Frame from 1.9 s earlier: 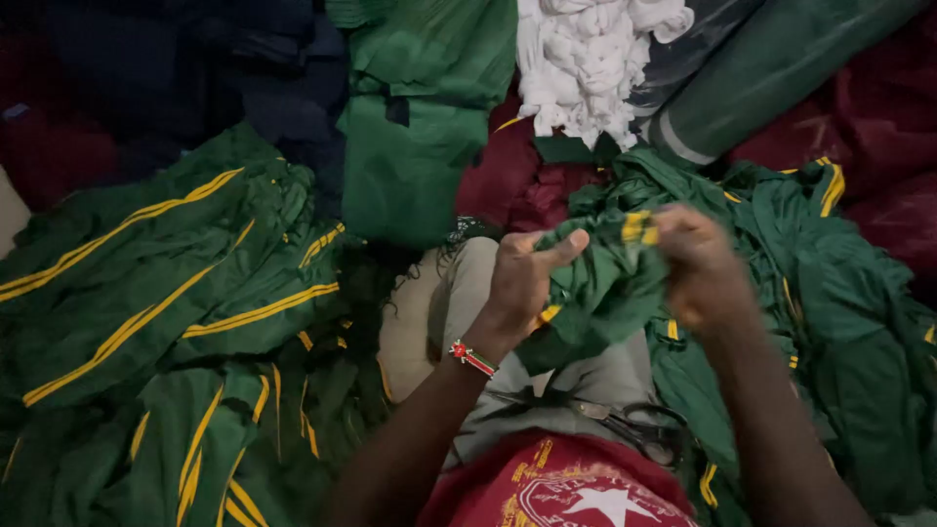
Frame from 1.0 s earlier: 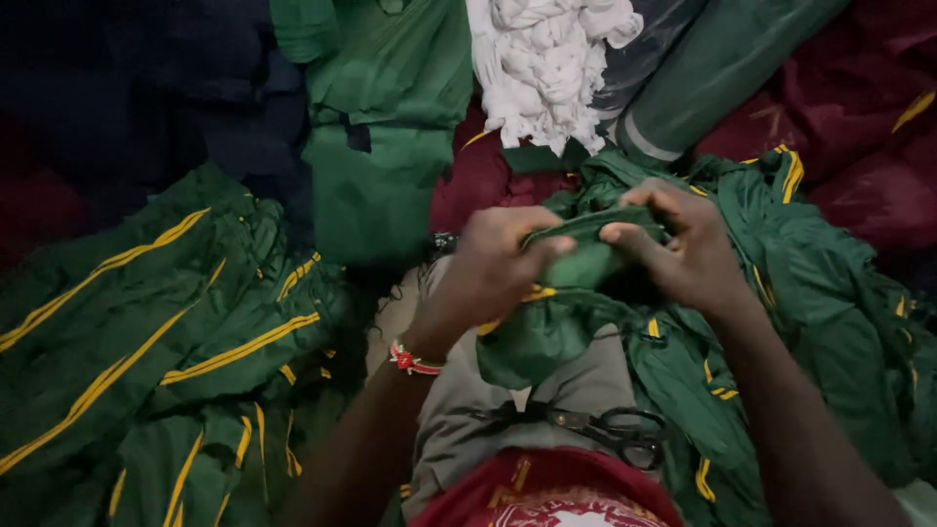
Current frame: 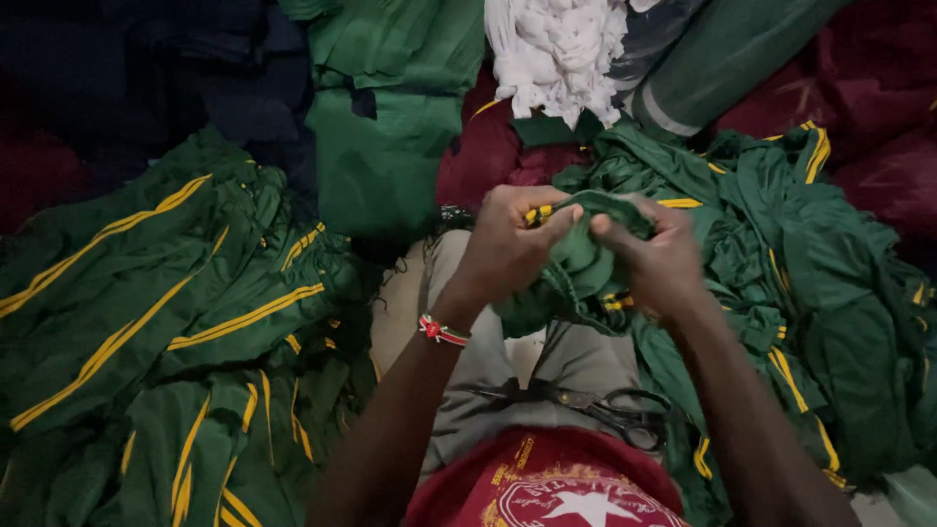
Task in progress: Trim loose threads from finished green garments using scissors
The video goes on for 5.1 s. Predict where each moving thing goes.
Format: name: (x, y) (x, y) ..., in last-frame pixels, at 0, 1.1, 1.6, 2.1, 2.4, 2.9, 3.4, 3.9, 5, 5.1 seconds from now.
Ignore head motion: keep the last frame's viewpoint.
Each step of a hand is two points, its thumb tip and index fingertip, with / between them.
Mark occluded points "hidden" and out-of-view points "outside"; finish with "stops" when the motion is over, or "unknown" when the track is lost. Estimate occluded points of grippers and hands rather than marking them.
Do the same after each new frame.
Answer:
green garment with yellow stripes: (577, 271) (577, 292) (566, 281) (566, 307) (560, 313) (564, 290) (528, 223) (571, 236) (576, 271) (581, 283)
left hand: (579, 213)/(586, 216) (559, 264)/(575, 244) (512, 251)/(541, 232) (549, 271)/(563, 278) (562, 274)/(559, 283) (546, 230)/(515, 272) (523, 215)/(504, 238) (519, 245)/(491, 299) (522, 242)/(544, 217) (558, 243)/(572, 225)
right hand: (592, 219)/(601, 218) (616, 217)/(615, 221) (597, 230)/(607, 218) (587, 236)/(597, 245) (565, 244)/(572, 256) (593, 222)/(596, 250) (565, 229)/(594, 174) (668, 203)/(647, 179) (638, 203)/(636, 203) (629, 206)/(628, 219)

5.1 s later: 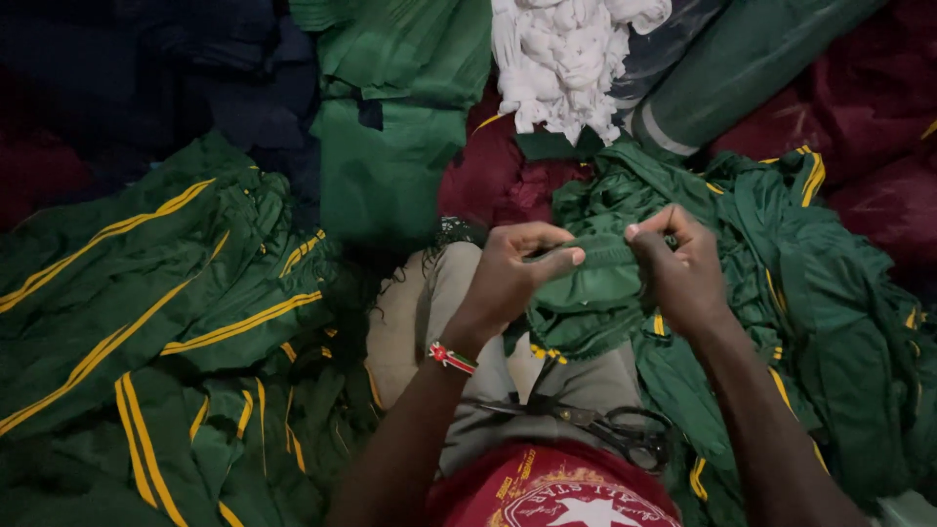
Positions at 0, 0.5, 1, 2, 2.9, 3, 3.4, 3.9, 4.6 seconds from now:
green garment with yellow stripes: (589, 297) (585, 311) (580, 331) (591, 296) (565, 298) (560, 305) (578, 275) (574, 280) (567, 283)
long metal threading needle: hidden hidden hidden hidden hidden hidden hidden (639, 238) (610, 256)
left hand: (567, 257)/(582, 240) (582, 269)/(577, 275) (581, 253)/(585, 260) (592, 237)/(612, 264) (555, 249)/(562, 266) (558, 255)/(565, 270) (578, 285)/(565, 289) (566, 286)/(552, 273) (596, 268)/(588, 273)
right hand: (637, 222)/(635, 234) (623, 245)/(635, 258) (587, 260)/(596, 271) (622, 238)/(587, 266) (634, 207)/(610, 224) (606, 220)/(584, 241) (625, 227)/(601, 247) (629, 229)/(602, 247) (593, 252)/(590, 283)

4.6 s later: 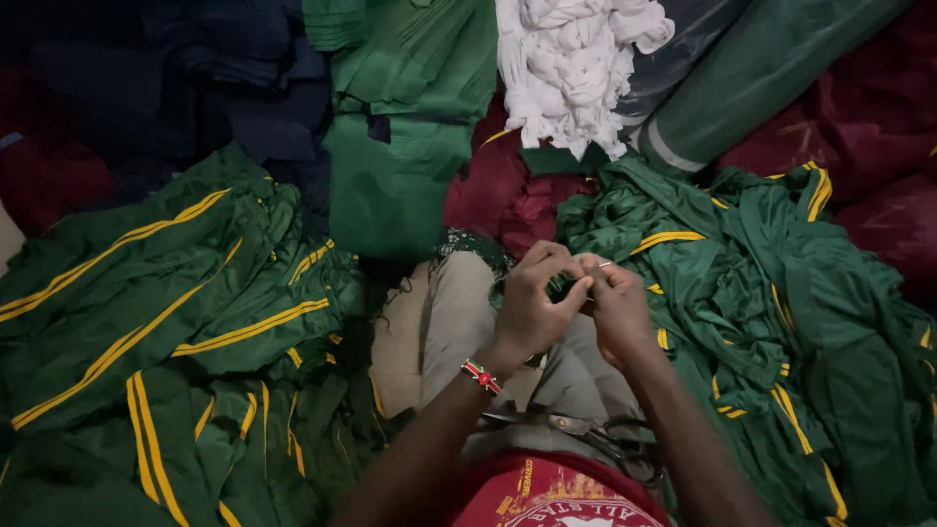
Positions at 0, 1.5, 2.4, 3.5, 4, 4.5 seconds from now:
green garment with yellow stripes: (559, 290) (532, 269) (562, 264) (564, 295) (564, 287) (547, 302)
long metal threading needle: (603, 265) (693, 215) hidden hidden hidden hidden
left hand: (585, 274)/(577, 279) (499, 225)/(494, 239) (617, 325)/(619, 298) (549, 279)/(569, 259) (498, 210)/(494, 193) (556, 251)/(542, 228)
right hand: (587, 261)/(584, 292) (697, 213)/(697, 206) (572, 266)/(605, 252) (641, 268)/(662, 278) (665, 268)/(679, 273) (603, 266)/(620, 260)

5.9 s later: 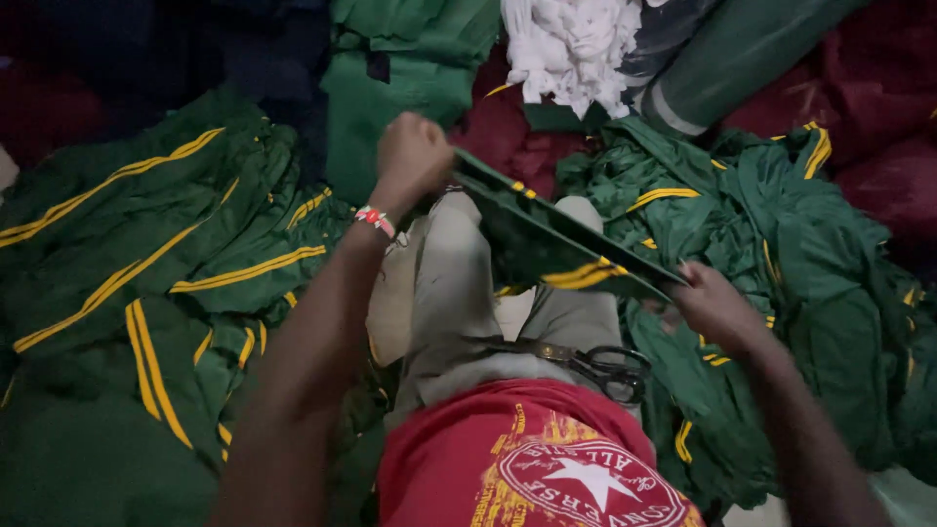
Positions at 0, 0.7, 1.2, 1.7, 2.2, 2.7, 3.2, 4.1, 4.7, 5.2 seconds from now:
green garment with yellow stripes: (564, 246) (534, 299) (534, 299) (534, 299) (534, 299) (534, 299) (534, 299) (534, 299) (534, 299) (568, 267)
black-handled tailor scissors: (564, 356) (564, 356) (567, 374) (699, 359) (618, 341) (551, 294) (511, 292) (497, 280) (526, 403) (526, 403)
dark green drawstring cord: hidden (521, 220) (491, 246) (587, 262) (492, 254) (432, 297) (438, 267) (460, 317) (553, 273) hidden
left hand: (433, 149)/(434, 165) (542, 203)/(553, 206) (494, 234)/(496, 246) (597, 237)/(595, 252) (475, 262)/(482, 276) (413, 267)/(397, 252) (425, 261)/(408, 251) (432, 261)/(421, 247) (531, 279)/(535, 275) (585, 246)/(580, 213)
right hand: (668, 290)/(655, 307) (615, 343)/(626, 341) (618, 412)/(613, 391) (701, 427)/(715, 422) (631, 376)/(635, 372) (543, 315)/(552, 325) (513, 322)/(527, 316) (495, 324)/(513, 318) (538, 324)/(578, 312) (518, 301)/(542, 315)

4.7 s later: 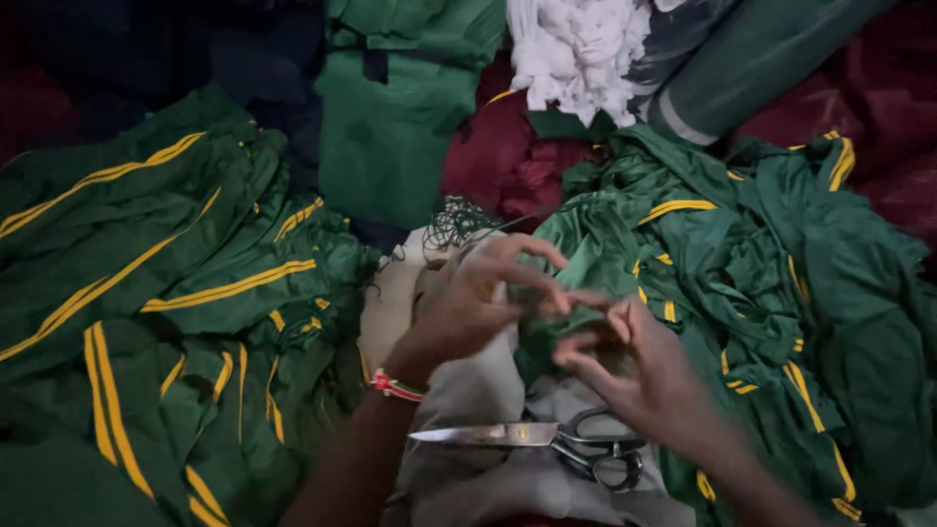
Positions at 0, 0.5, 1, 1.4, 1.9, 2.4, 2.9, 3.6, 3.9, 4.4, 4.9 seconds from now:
green garment with yellow stripes: (589, 263) (586, 287) (519, 130) (238, 93) (178, 154) (135, 197) stops
long metal threading needle: hidden hidden (527, 323) hidden hidden hidden (558, 264) (578, 282) (571, 273) (578, 265) hidden
dark green drawstring cord: (583, 302) hidden hidden hidden hidden (542, 267) (585, 270) (594, 275) (592, 279) (593, 283) (577, 248)
left hand: (559, 309)/(564, 305) (604, 264)/(598, 227) (464, 35)/(451, 12) (305, 7)/outside (239, 67)/(236, 68) (513, 245)/(523, 237) (554, 263)/(556, 258) (579, 248)/(571, 257) (581, 256)/(579, 269) (586, 267)/(587, 279) (579, 265)/(575, 273)
right hand: (561, 361)/(612, 347) (536, 331)/(564, 348) (517, 342)/(540, 362) (521, 340)/(546, 358) (502, 317)/(518, 333) (584, 245)/(608, 284) (634, 230)/(643, 237) (591, 230)/(593, 221) (586, 235)/(583, 229) (589, 246)/(582, 247) (588, 243)/(585, 240)

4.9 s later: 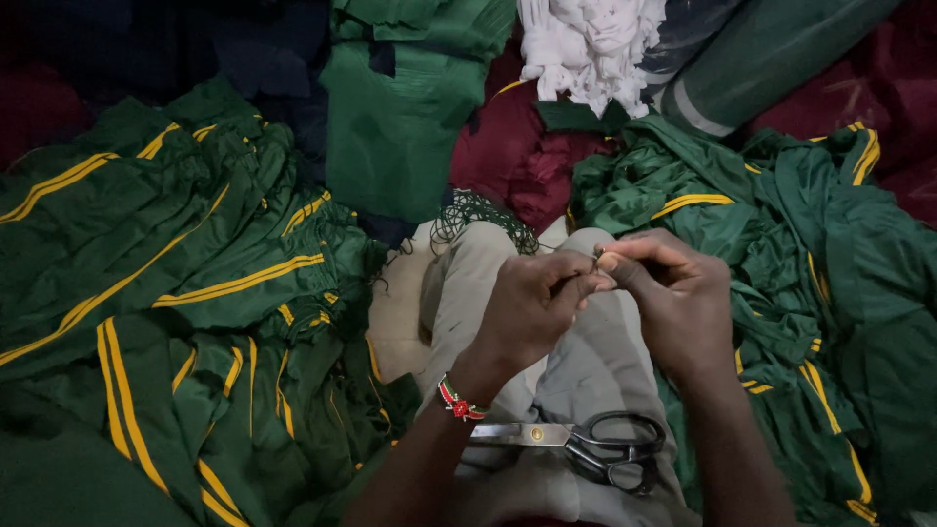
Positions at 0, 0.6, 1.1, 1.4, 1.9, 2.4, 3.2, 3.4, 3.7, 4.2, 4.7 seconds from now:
long metal threading needle: hidden hidden (615, 249) hidden hidden hidden outside outside (663, 88) (673, 143) (671, 121)
dark green drawstring cord: (600, 256) (599, 264) (629, 246) (626, 261) (628, 285) (629, 300) (604, 304) (618, 297) (652, 289) (595, 305) hidden
green garment with yellow stripes: hidden hidden hidden hidden (873, 284) (873, 284) (926, 259) outside (589, 102) (470, 190) (521, 204)
left hand: (602, 274)/(597, 282) (601, 267)/(595, 241) (621, 258)/(621, 238) (589, 267)/(594, 263) (658, 285)/(660, 280) (634, 306)/(623, 285) (599, 247)/(593, 266) (619, 201)/(616, 204) (572, 96)/(540, 3) outside/(429, 2) (643, 225)/(632, 118)
right hand: (611, 251)/(608, 247) (614, 258)/(611, 262) (651, 240)/(643, 238) (830, 224)/(846, 227) (660, 278)/(614, 291) (841, 269)/(845, 287) outside (928, 114)/outside (658, 149)/(724, 155) (648, 181)/(672, 200) (638, 169)/(675, 186)

